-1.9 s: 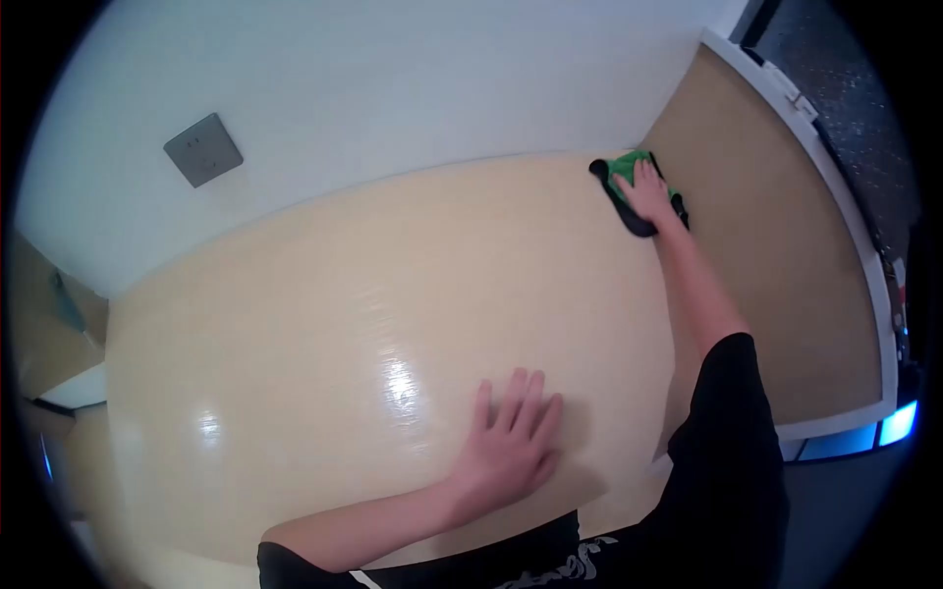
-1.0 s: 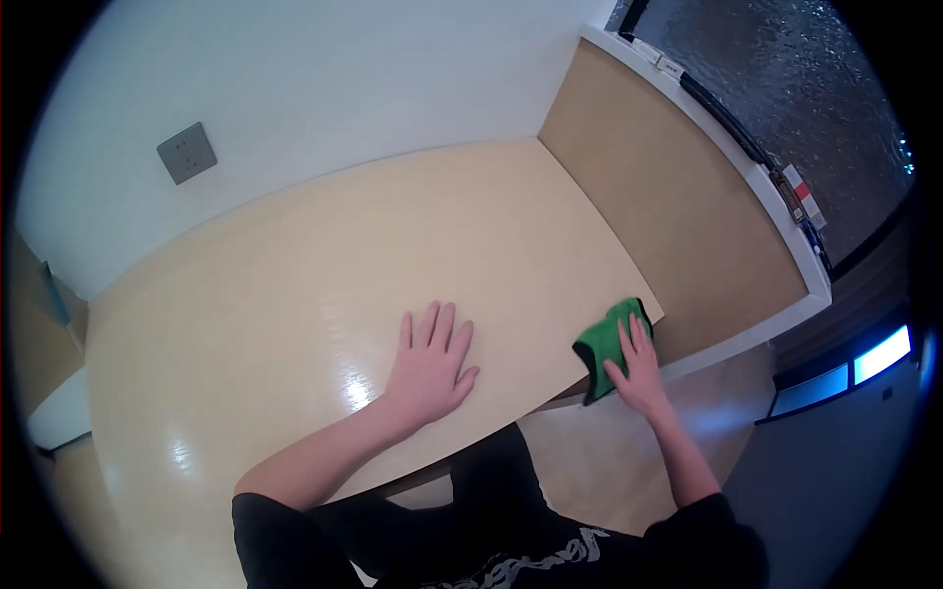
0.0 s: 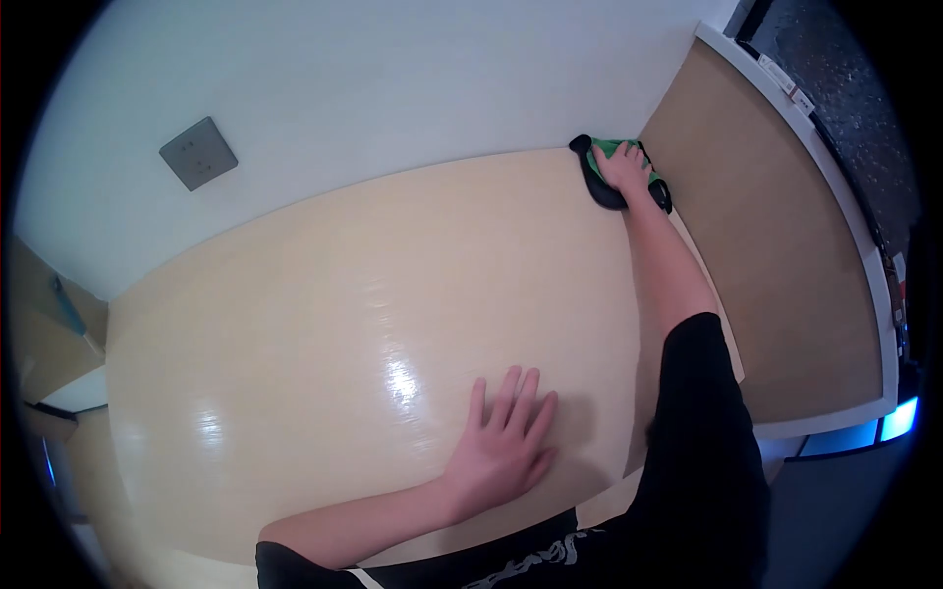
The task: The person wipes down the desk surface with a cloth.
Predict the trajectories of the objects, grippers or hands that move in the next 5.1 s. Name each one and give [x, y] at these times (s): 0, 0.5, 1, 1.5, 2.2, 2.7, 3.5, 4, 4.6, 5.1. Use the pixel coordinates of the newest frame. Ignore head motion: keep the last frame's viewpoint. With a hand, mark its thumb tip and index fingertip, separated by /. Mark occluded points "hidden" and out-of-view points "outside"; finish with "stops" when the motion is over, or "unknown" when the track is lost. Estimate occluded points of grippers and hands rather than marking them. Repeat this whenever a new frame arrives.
green cloth with black trim: [617, 171] [657, 347] [655, 400] [576, 176] [613, 466] [552, 263] [581, 385] [559, 410] [451, 201] [494, 391]
left hand: [550, 453]/[549, 397] [545, 451]/[546, 398] [547, 450]/[544, 399] [553, 453]/[547, 399] [548, 449]/[541, 406] [561, 462]/[558, 405] [562, 469]/[569, 417] [574, 517]/[594, 485] [521, 440]/[525, 394] [539, 473]/[555, 442]
right hand: [591, 147]/[626, 140] [630, 345]/[651, 295] [623, 401]/[656, 345] [537, 149]/[584, 140] [580, 502]/[617, 442] [508, 248]/[554, 209] [538, 389]/[568, 330] [520, 422]/[540, 366] [407, 178]/[461, 152] [450, 406]/[477, 343]

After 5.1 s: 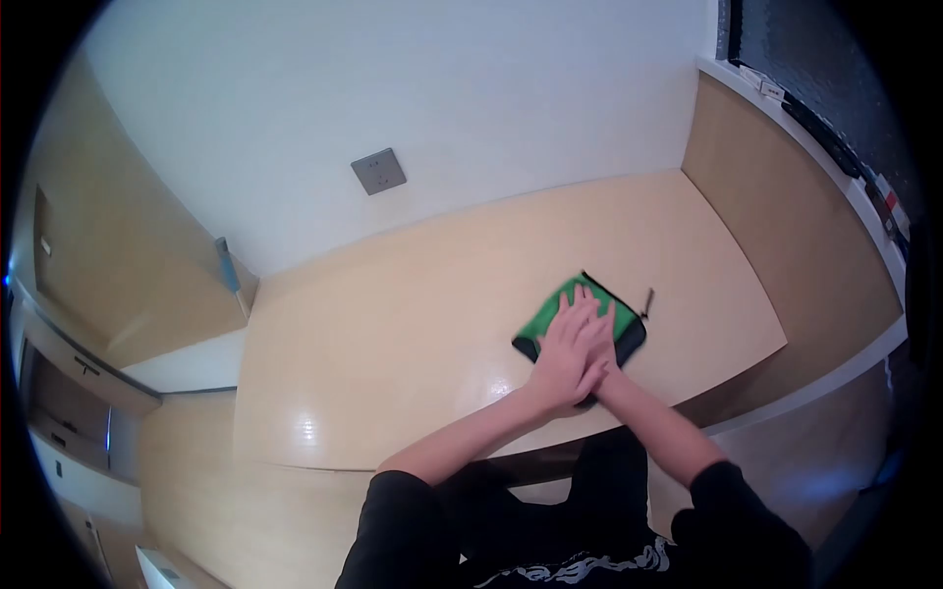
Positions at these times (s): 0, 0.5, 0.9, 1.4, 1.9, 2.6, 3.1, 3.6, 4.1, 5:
green cloth with black trim: [579, 331] [589, 406] [588, 393] [541, 255] [533, 240] [515, 408] [502, 267] [504, 253] [492, 429] [454, 249]
left hand: [603, 362]/[608, 326] [581, 439]/[585, 407] [625, 423]/[601, 381] [566, 261]/[553, 231] [552, 249]/[544, 221] [568, 416]/[534, 374] [541, 258]/[516, 232] [542, 249]/[520, 223] [535, 464]/[518, 416] [478, 221]/[433, 220]
right hand: [548, 343]/[567, 295] [565, 426]/[576, 376] [622, 241]/[625, 229] [624, 249]/[626, 240] stops

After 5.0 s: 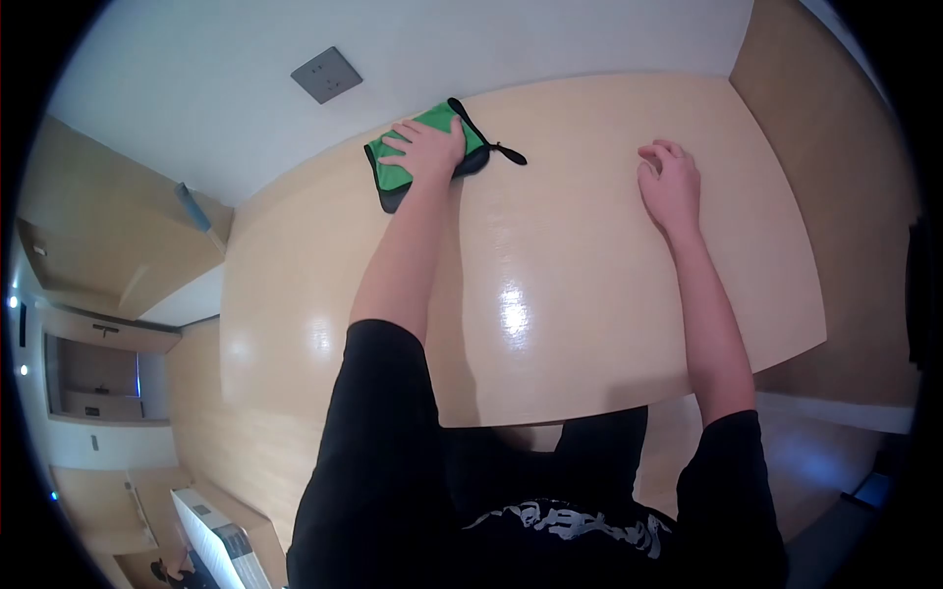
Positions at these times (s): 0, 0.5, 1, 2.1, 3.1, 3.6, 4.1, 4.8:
green cloth with black trim: [427, 153] [425, 220] [408, 395] [383, 186] [340, 234] [332, 178] [304, 393] [292, 236]
left hand: [456, 118]/[401, 120] [461, 196]/[409, 175] [443, 404]/[380, 371] [404, 161]/[362, 155] [356, 205]/[314, 203] [343, 155]/[306, 159] [321, 378]/[281, 354] [300, 208]/[272, 209]
right hand: [647, 164]/[647, 154] [646, 161]/[647, 150] [648, 159]/[648, 151] [649, 163]/[650, 148] [407, 225]/[414, 175] [405, 220]/[417, 167] [407, 212]/[421, 166] [418, 236]/[435, 188]

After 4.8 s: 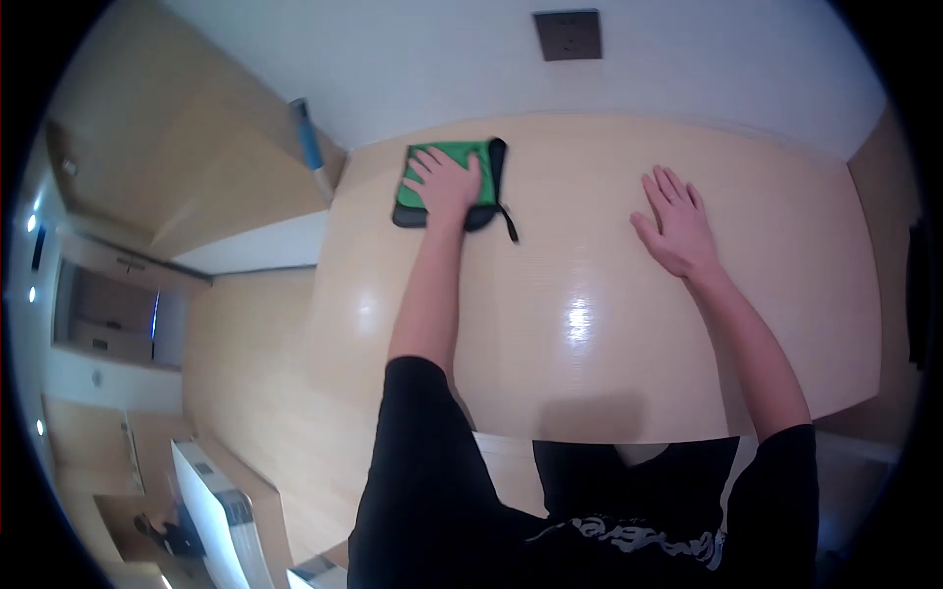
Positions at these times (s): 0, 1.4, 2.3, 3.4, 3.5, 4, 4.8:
green cloth with black trim: [448, 184] [409, 213] [351, 365] [377, 161] [390, 163] [445, 370] [491, 141]
left hand: [472, 155]/[425, 148] [431, 181]/[388, 174] [369, 351]/[332, 323] [398, 133]/[363, 135] [414, 133]/[381, 133] [491, 360]/[445, 317] [523, 112]/[476, 106]
right hand: [639, 217]/[655, 177] [646, 204]/[656, 162] [635, 184]/[640, 150] [634, 198]/[640, 157] stops

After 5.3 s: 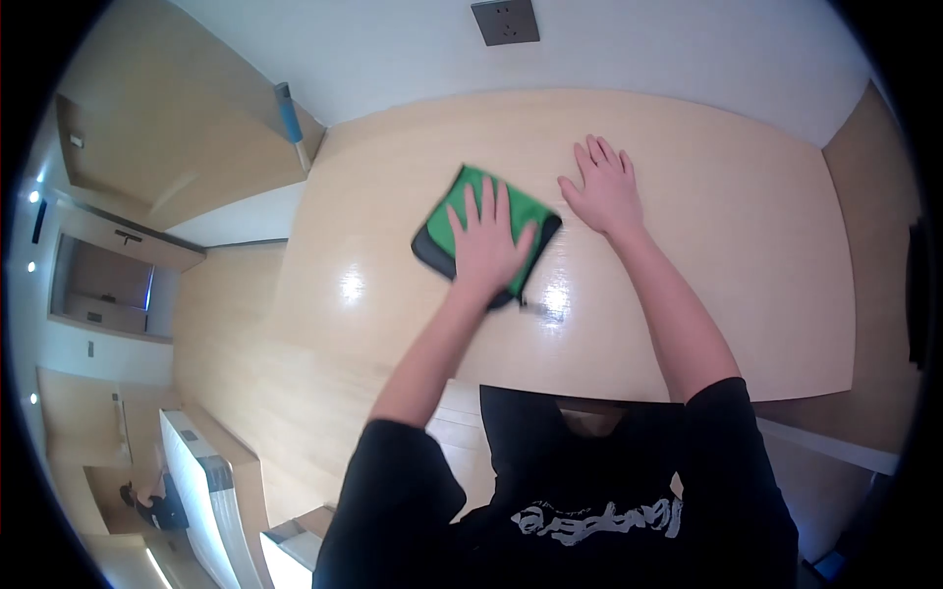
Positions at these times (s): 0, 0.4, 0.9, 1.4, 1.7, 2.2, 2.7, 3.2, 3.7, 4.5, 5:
green cloth with black trim: [485, 234] [498, 337] [531, 160] [543, 128] [588, 265] [605, 339] [633, 129] [652, 195] [660, 368] [691, 183] [688, 152]
left hand: [530, 226]/[497, 183] [539, 377]/[514, 318] [577, 147]/[529, 119] [589, 116]/[545, 94] [631, 286]/[613, 225] [621, 382]/[644, 331] [666, 128]/[644, 99] [685, 202]/[672, 160] [679, 418]/[674, 370] [612, 352]/[608, 323] [603, 349]/[606, 331]
right hand: [566, 179]/[582, 145] [613, 167]/[607, 153] [658, 171]/[664, 153] [662, 164]/[662, 149] [681, 164]/[673, 154] [698, 159]/[687, 154] [738, 162]/[723, 157] [739, 153]/[726, 149] [687, 408]/[684, 380] [671, 165]/[692, 139] [667, 142]/[680, 118]

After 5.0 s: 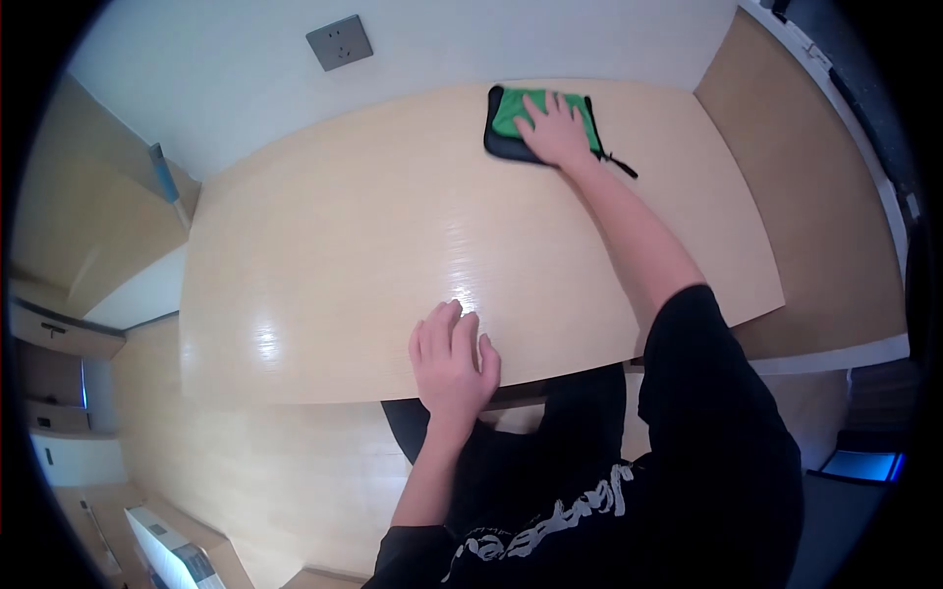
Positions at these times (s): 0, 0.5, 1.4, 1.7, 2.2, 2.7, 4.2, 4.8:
green cloth with black trim: [542, 125] [634, 349] [585, 102] [593, 124] [670, 318] [645, 210] [700, 295] [687, 123]
left hand: [478, 339]/[474, 319] [533, 337]/[531, 315] [544, 332]/[534, 306] [539, 337]/[532, 314] [534, 341]/[529, 320] stops
right hand: [517, 120]/[529, 94] [628, 391]/[621, 348] [543, 84]/[590, 71] [555, 118]/[580, 94] [654, 362]/[679, 305] [606, 198]/[646, 168] [666, 293]/[700, 256] [663, 97]/[694, 98]

